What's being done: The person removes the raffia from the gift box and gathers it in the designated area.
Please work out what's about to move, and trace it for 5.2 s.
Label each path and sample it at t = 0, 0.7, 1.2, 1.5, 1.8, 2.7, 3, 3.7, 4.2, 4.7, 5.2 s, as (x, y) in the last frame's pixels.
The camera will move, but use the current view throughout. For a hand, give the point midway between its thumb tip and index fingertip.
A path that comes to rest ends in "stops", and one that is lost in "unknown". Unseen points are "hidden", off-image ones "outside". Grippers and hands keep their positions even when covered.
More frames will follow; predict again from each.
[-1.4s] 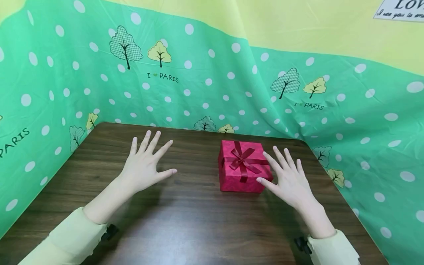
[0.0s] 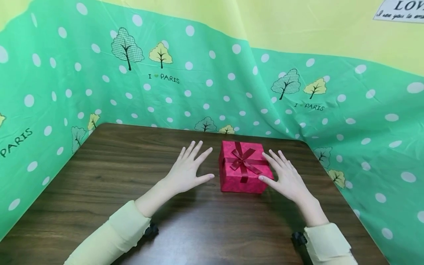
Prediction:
red gift box lid with ribbon bow: (246, 160) (246, 160) (246, 160) (246, 160) (246, 160) (244, 160) (244, 160) (246, 156) (248, 153) (251, 151) (254, 150)
right hand: (268, 166) (267, 168) (266, 171) (266, 171) (267, 171) (265, 170) (265, 169) (267, 166) (269, 162) (274, 161) (281, 161)

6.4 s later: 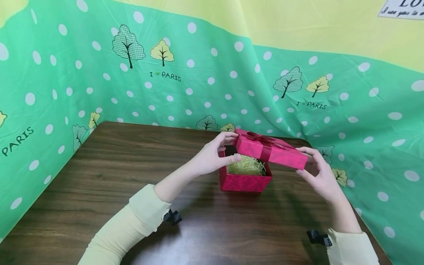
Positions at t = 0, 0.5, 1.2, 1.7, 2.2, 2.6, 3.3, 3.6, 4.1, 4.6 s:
red gift box lid with ribbon bow: (270, 149) (278, 146) (277, 140) (281, 143) (284, 148) (286, 152) (293, 159) (298, 161) (304, 167) (308, 173)
left hand: (246, 147) (250, 144) (249, 143) (253, 149) (257, 153) (260, 158) (269, 165) (274, 169) (282, 177) (289, 185)
right hand: (305, 159) (315, 153) (311, 153) (317, 153) (325, 153) (329, 156) (335, 160) (339, 161) (344, 166) (346, 170)

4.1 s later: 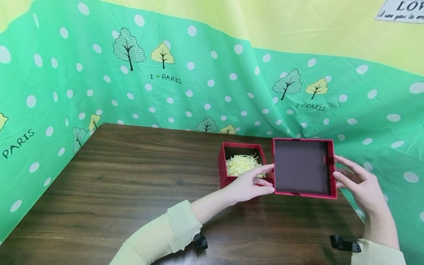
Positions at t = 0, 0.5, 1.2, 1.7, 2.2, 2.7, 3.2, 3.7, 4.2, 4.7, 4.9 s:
red gift box lid with ribbon bow: (304, 168) (308, 174) (308, 186) (304, 190) (300, 194) stops
left hand: (282, 179) (289, 187) (293, 196) (291, 200) (289, 202) (289, 201) (286, 195) (275, 174) (262, 154) (258, 152) (256, 153)
right hand: (343, 167) (345, 172) (340, 181) (332, 187) (325, 189) (322, 189) (324, 179) (316, 170) (304, 165) (291, 161) (284, 162)

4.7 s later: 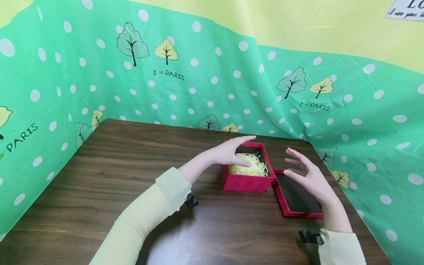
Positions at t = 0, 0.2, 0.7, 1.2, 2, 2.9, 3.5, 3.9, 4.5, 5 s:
bunch of pale yellow raffia: (248, 166) (248, 166) (248, 166) (248, 166) (248, 166) (248, 165) (248, 163) (249, 161) (252, 156) (253, 149)
left hand: (261, 151) (259, 152) (258, 155) (258, 160) (256, 168) (254, 163) (255, 157) (256, 151) (259, 144) (260, 135)
right hand: (294, 161) (287, 162) (275, 166) stops

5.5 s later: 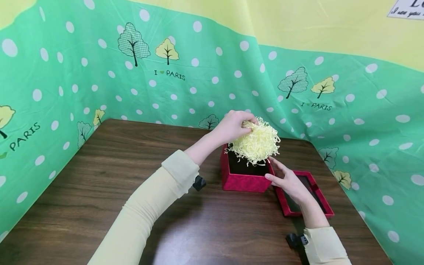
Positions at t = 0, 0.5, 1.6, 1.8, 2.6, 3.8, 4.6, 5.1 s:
bunch of pale yellow raffia: (254, 141) (252, 137) (221, 134) (212, 136) (181, 144) (164, 159) stops
left hand: (262, 127) (256, 122) (221, 120) (213, 122) (185, 132) (169, 148) (173, 150) (173, 143)

